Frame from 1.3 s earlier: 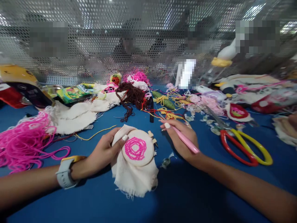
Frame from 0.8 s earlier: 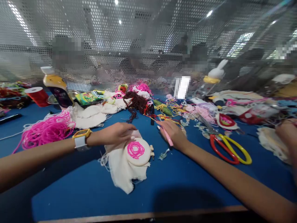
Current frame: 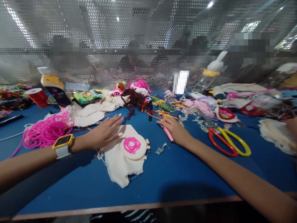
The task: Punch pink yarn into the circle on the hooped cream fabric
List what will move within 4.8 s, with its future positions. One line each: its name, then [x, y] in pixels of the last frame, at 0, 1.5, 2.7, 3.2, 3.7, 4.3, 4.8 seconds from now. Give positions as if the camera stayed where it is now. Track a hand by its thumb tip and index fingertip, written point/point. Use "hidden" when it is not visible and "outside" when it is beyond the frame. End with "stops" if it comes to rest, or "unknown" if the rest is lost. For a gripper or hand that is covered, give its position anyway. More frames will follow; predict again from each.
pink punch needle: [168, 132] [153, 129] stops
strand of bright pink yarn: hidden [135, 74] [122, 70] [139, 81] [134, 78] [127, 73] [107, 68]
left hand: [119, 135]/[125, 121] [134, 62]/[134, 65] [89, 60]/[91, 57] unknown
right hand: [165, 127]/[156, 123] [161, 118]/[154, 107] [168, 67]/[163, 75] [259, 39]/[247, 54] [148, 61]/[147, 63] [128, 73]/[130, 80] [163, 90]/[165, 92]

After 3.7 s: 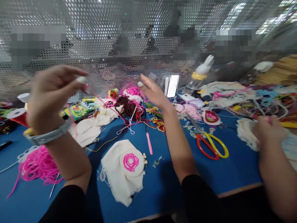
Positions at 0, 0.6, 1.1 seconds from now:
strand of bright pink yarn: [128, 100] [120, 99] [99, 93]
right hand: [140, 85]/[139, 81] [121, 96]/[124, 102] [156, 102]/[158, 103]

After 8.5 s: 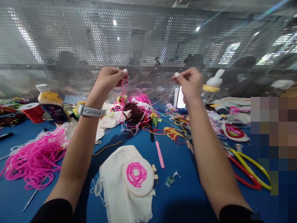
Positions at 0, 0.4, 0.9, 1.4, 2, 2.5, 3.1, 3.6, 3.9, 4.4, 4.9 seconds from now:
strand of bright pink yarn: [124, 93] [135, 103] [139, 104] [140, 102] [139, 101] [137, 103] [111, 86] [99, 83] stops
left hand: [126, 72]/[129, 78] [141, 88]/[141, 91] [145, 93]/[142, 92] [143, 93]/[140, 95] [142, 92]/[143, 90] [144, 90]/[144, 91] [111, 63]/[112, 61] [97, 56]/[96, 52] [98, 55]/[97, 51] [98, 52]/[98, 50] [100, 53]/[100, 50]
right hand: [174, 76]/[179, 77] [139, 97]/[140, 98] [142, 91]/[145, 93] [143, 92]/[145, 93] [144, 95]/[146, 93] [150, 96]/[152, 97] [175, 112]/[177, 113] [168, 113]/[170, 111] [176, 96]/[176, 96] [181, 98]/[179, 99] [175, 92]/[173, 93]

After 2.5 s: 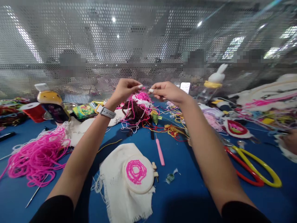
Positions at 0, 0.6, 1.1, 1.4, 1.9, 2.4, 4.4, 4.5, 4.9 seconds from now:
strand of bright pink yarn: [137, 101] [109, 83] [97, 81] [97, 80] [96, 79] [97, 80] [119, 113] [119, 112] [121, 110]
left hand: [143, 88]/[143, 88] [109, 60]/[110, 58] [94, 52]/[93, 49] [95, 51]/[94, 48] [94, 48]/[94, 47] [96, 49]/[96, 47] [129, 96]/[125, 100] unknown
right hand: [150, 93]/[151, 94] [175, 109]/[178, 110] [168, 111]/[171, 109] [176, 93]/[177, 93] [182, 95]/[180, 96] [175, 89]/[174, 90] unknown

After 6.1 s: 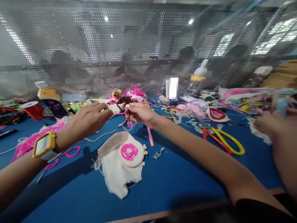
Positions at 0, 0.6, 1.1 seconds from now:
strand of bright pink yarn: [118, 114] [118, 101] [121, 112]
left hand: [111, 115]/[110, 113] [103, 91]/[102, 96] unknown
right hand: [127, 107]/[127, 112] [131, 107]/[133, 110] [135, 97]/[136, 102]

